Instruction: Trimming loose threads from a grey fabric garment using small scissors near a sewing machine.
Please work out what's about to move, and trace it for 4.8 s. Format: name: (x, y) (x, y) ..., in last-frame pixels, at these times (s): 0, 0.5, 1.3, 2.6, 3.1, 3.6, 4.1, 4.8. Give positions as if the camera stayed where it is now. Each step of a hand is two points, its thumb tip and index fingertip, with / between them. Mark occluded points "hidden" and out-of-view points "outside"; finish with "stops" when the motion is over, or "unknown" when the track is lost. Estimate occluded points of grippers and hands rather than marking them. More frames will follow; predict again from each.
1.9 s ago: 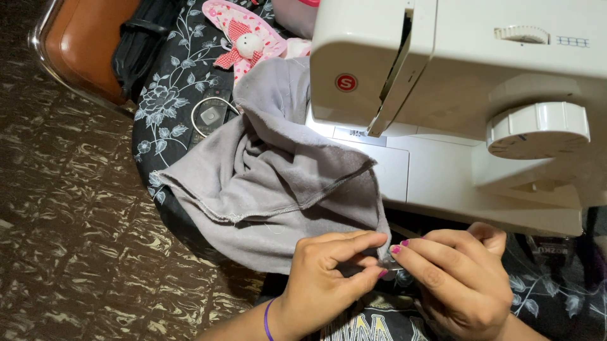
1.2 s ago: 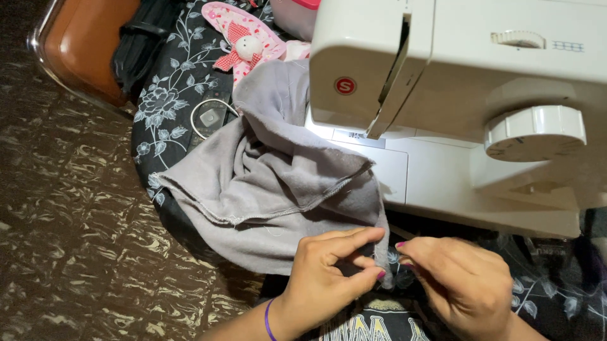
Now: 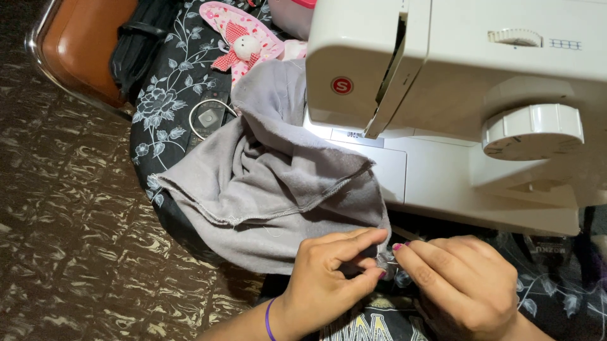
small yellow-handled thread snips: (422, 264) (422, 262) (418, 265) (414, 276) (410, 276) (410, 278) stops
left hand: (379, 269)/(387, 236) (381, 269)/(386, 233) (379, 270)/(388, 233) (378, 263)/(382, 243) stops
right hand: (418, 280)/(402, 254) (421, 275)/(403, 248) (412, 278)/(395, 247) (396, 273)/(394, 261) (401, 266)/(395, 255) (400, 268)/(392, 258) (389, 280)/(395, 251) (385, 278)/(391, 250)

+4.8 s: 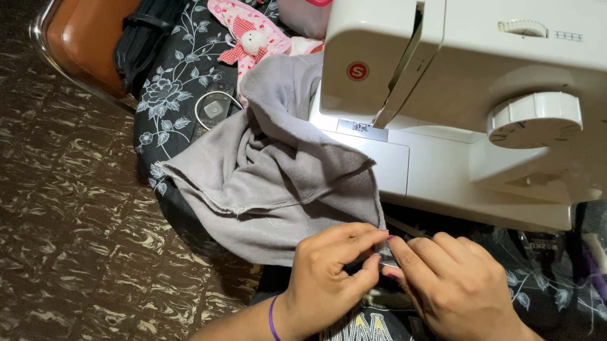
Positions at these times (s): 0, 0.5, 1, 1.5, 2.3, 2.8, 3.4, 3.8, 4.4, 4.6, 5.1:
small yellow-handled thread snips: (412, 270) (412, 271) (415, 269) (419, 267) (432, 260) (429, 266) (416, 276) (413, 275) (411, 274) (429, 270) (413, 268)
left hand: (376, 252)/(387, 235) (375, 254)/(387, 236) (376, 254)/(389, 235) (380, 253)/(389, 231) (396, 246)/(403, 234) (393, 253)/(396, 234) (387, 241)/(383, 219) (387, 241)/(382, 221) (388, 243)/(383, 223) (388, 247)/(386, 224) (381, 240)/(380, 231)
right hand: (388, 266)/(394, 240) (387, 266)/(392, 242) (396, 270)/(390, 253) (397, 266)/(399, 250) (401, 253)/(396, 264) (402, 260)/(395, 256) (410, 267)/(394, 275) (409, 268)/(392, 270) (408, 267)/(392, 273) (426, 257)/(409, 259) (408, 260)/(389, 264)

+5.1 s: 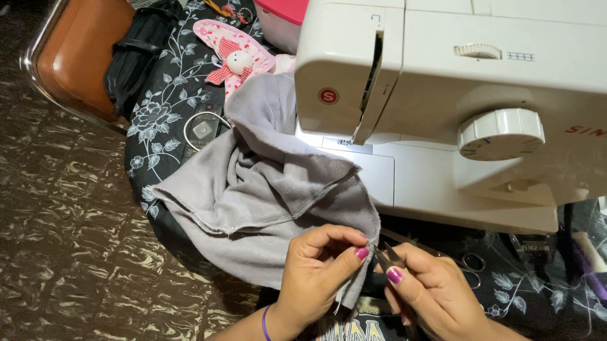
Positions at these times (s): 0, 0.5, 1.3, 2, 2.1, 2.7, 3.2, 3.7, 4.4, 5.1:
left hand: (366, 251)/(364, 243) (364, 248)/(363, 237) (361, 244)/(368, 237) (361, 245)/(370, 238) (362, 245)/(371, 238) (368, 249)/(379, 240) stops
right hand: (393, 270)/(376, 275) (389, 261)/(375, 271) (391, 265)/(375, 278) (390, 262)/(376, 276) (391, 263)/(376, 275) (392, 267)/(376, 276) (390, 268)/(375, 274) (389, 269)/(374, 276) (388, 267)/(375, 264) (390, 251)/(392, 290)

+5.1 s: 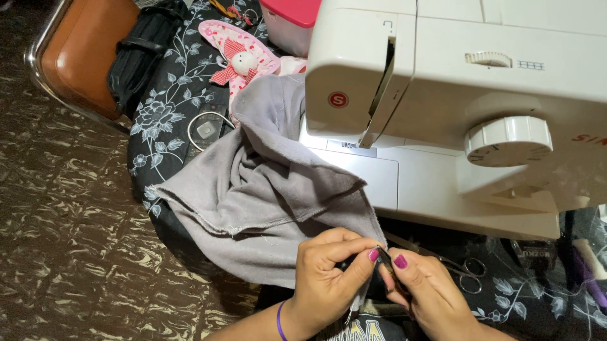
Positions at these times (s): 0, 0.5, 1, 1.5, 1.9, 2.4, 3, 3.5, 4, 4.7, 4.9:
small yellow-handled thread snips: (395, 276) (396, 281) (399, 287) (426, 260) (418, 247) (415, 250) (421, 253) (436, 269) (428, 276) (442, 274) (418, 268)
left hand: (375, 249)/(382, 245) (378, 256)/(386, 252) (381, 267)/(390, 266) (386, 252)/(387, 241) (387, 260)/(383, 244) (378, 252)/(380, 237) (381, 258)/(380, 244) (379, 252)/(379, 250) (380, 257)/(379, 256) (374, 251)/(375, 249) (380, 254)/(383, 245)
right hand: (394, 255)/(395, 293) (397, 261)/(399, 300) (398, 270)/(404, 306) (398, 265)/(395, 263) (390, 257)/(385, 253) (391, 255)/(382, 263) (395, 256)/(392, 268) (406, 262)/(399, 268) (401, 261)/(398, 257) (411, 268)/(407, 262) (392, 263)/(393, 256)

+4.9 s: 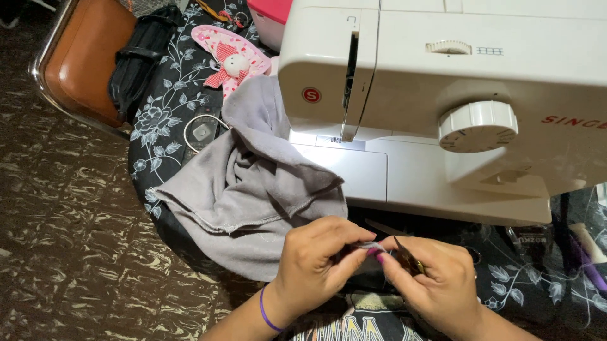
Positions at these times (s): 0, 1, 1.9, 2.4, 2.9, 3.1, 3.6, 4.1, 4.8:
small yellow-handled thread snips: (409, 260) (400, 251) (424, 254) (404, 243) (394, 270) (386, 286) (373, 298) (372, 305) (375, 312)
left hand: (368, 246)/(370, 237) (359, 243)/(363, 232) (345, 230)/(347, 230) (347, 216)/(347, 221) (350, 231)/(350, 231) (337, 225)/(341, 243) (343, 233)/(342, 230) (343, 245)/(356, 237) (345, 256)/(360, 237)
right hand: (384, 256)/(384, 248) (372, 253)/(372, 264) (394, 255)/(394, 263) (380, 248)/(381, 260) (380, 244)/(376, 239) (373, 260)/(373, 250) (366, 269)/(364, 258) (369, 278)/(362, 263) (376, 297)/(361, 270)

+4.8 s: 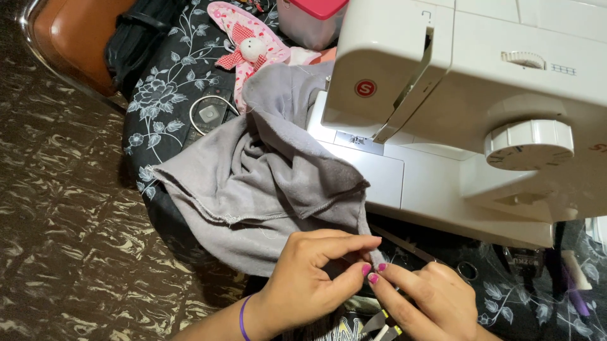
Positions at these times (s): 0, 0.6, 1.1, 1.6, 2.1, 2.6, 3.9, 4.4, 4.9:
small yellow-handled thread snips: (389, 323) (408, 277) (408, 266) (409, 267) (411, 269) (414, 271) (410, 265) (406, 267) (417, 268)
left hand: (361, 262)/(381, 244) (365, 262)/(377, 240) (368, 263)/(377, 243) (368, 263)/(376, 243) (367, 264)/(377, 242) (369, 262)/(379, 244) (372, 261)/(381, 241) stops
right hand: (391, 308)/(375, 278) (401, 286)/(406, 266) (400, 273)/(411, 257) (399, 273)/(415, 259) (400, 274)/(416, 261) (400, 276)/(416, 262) (424, 263)/(407, 264) (406, 262)/(398, 263) (422, 263)/(411, 265)

